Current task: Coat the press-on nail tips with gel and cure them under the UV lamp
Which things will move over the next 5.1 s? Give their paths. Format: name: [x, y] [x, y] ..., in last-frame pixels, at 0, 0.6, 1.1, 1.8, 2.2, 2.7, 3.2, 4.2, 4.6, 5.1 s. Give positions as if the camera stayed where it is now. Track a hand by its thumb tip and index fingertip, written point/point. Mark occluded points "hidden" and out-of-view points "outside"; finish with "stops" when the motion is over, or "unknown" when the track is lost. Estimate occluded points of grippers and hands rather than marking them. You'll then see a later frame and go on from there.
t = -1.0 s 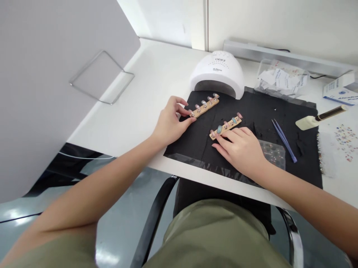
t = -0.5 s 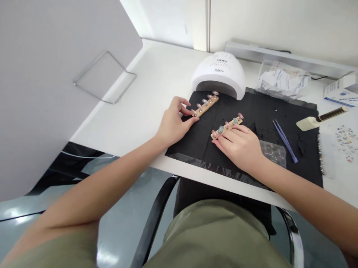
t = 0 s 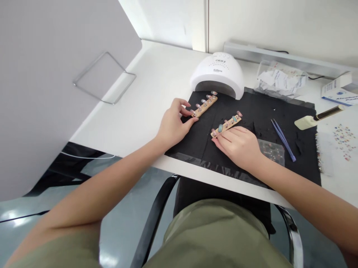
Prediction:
wooden nail stand with pink-grey tips: [205, 106] [205, 106] [205, 106] [206, 106] [207, 104] [208, 101] [211, 100] [210, 95] [210, 93] [209, 91]
wooden nail stand with teal and pink tips: [227, 125] [227, 125] [224, 124] [221, 115] [222, 111] [222, 105] stops
left hand: [195, 119]/[188, 108] [195, 120]/[188, 109] [195, 120]/[188, 107] [195, 120]/[189, 107] [198, 118]/[191, 104] [202, 117]/[194, 105] [207, 115]/[198, 103] [207, 108]/[200, 98] [207, 104]/[201, 95] [208, 100]/[202, 91]
right hand: [217, 139]/[216, 139] [216, 140]/[213, 134] [216, 139]/[215, 138] [217, 132]/[217, 132] [218, 128]/[217, 128] [220, 121]/[218, 119] stops

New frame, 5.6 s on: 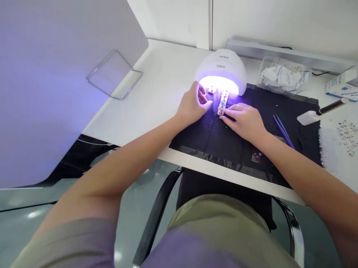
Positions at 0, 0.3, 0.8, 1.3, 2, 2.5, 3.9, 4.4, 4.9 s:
wooden nail stand with teal and pink tips: [223, 101] [223, 101] [222, 98] [219, 93] [221, 90] [222, 85] stops
left hand: [208, 105]/[204, 96] [222, 119]/[212, 102] [218, 112]/[213, 99] [218, 103]/[211, 91] [221, 99]/[217, 89] [213, 110]/[215, 98] [215, 105]/[216, 100] [217, 103]/[219, 92] [216, 102]/[217, 89]
right hand: [222, 117]/[222, 117] [241, 81]/[236, 75] [225, 69]/[229, 53] [224, 69]/[229, 55] [231, 63]/[233, 50] [215, 113]/[215, 103] [214, 105]/[221, 93] [217, 102]/[222, 93] [216, 102]/[222, 92]

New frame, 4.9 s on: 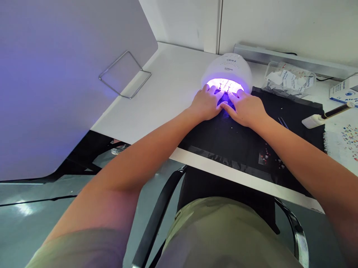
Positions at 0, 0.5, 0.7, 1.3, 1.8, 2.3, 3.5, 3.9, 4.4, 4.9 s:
blue tweezers: [284, 123] [284, 123] [284, 123] [284, 123] [284, 123] [284, 123] [292, 124] [293, 122] [295, 123] [290, 128]
left hand: [223, 103]/[223, 91] [222, 104]/[223, 91] [222, 104]/[224, 93] [223, 104]/[223, 94] [245, 106]/[246, 103] [265, 144]/[270, 128] [266, 151]/[268, 144] [267, 155]/[271, 143] [261, 151]/[269, 141] [265, 144]/[263, 141]
right hand: [223, 103]/[228, 94] [223, 102]/[230, 95] [223, 103]/[230, 96] [223, 119]/[227, 106] [260, 137]/[247, 128] [287, 139]/[279, 129] [291, 135]/[283, 120] [292, 135]/[285, 121] [295, 137]/[293, 140] [270, 151]/[275, 137]

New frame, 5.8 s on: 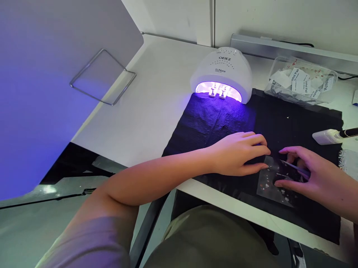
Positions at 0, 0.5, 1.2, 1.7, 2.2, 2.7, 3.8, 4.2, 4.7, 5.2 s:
blue tweezers: [299, 170] [311, 168] [303, 155] [291, 149] [287, 148] [285, 146] [290, 148] stops
clear nail sticker sheet: [277, 181] [280, 173] [262, 144] [261, 145] [258, 143] [260, 143] [260, 144] [263, 136] [269, 132] [271, 130]
left hand: [267, 166]/[267, 156] [272, 174]/[272, 171] [250, 139]/[261, 126] [246, 139]/[259, 123] [242, 137]/[259, 121] [242, 139]/[259, 123] [241, 138]/[254, 134] [243, 139]/[260, 126] [244, 137]/[261, 120] [248, 137]/[260, 123]
right hand: [272, 178]/[278, 157] [280, 177]/[293, 170] [295, 161]/[286, 145] [293, 156]/[286, 145] [288, 155]/[283, 144] [286, 156]/[281, 146] [287, 155]/[281, 145] [289, 154]/[284, 144] stops

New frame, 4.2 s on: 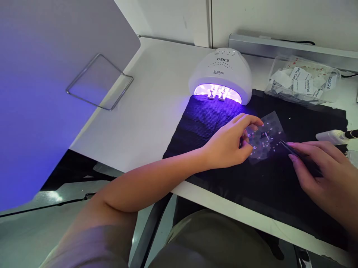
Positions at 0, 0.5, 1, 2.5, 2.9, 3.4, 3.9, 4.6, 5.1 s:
clear nail sticker sheet: [265, 138] [271, 134] [273, 133] [270, 134] [269, 136] [268, 137] [266, 139] [263, 139] [262, 139]

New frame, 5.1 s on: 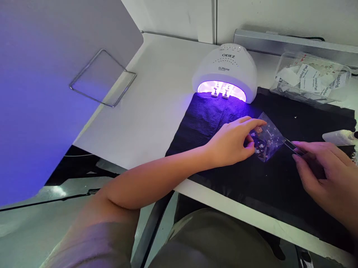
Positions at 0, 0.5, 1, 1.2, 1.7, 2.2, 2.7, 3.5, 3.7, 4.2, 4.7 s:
left hand: [248, 141]/[265, 126] [248, 140]/[265, 126] [248, 141]/[264, 126] [248, 141]/[265, 127] [248, 142]/[264, 127] [248, 141]/[264, 126] [248, 141]/[264, 126] [248, 142]/[264, 126] [249, 142]/[264, 126] [250, 143]/[265, 126] [255, 149]/[266, 126]

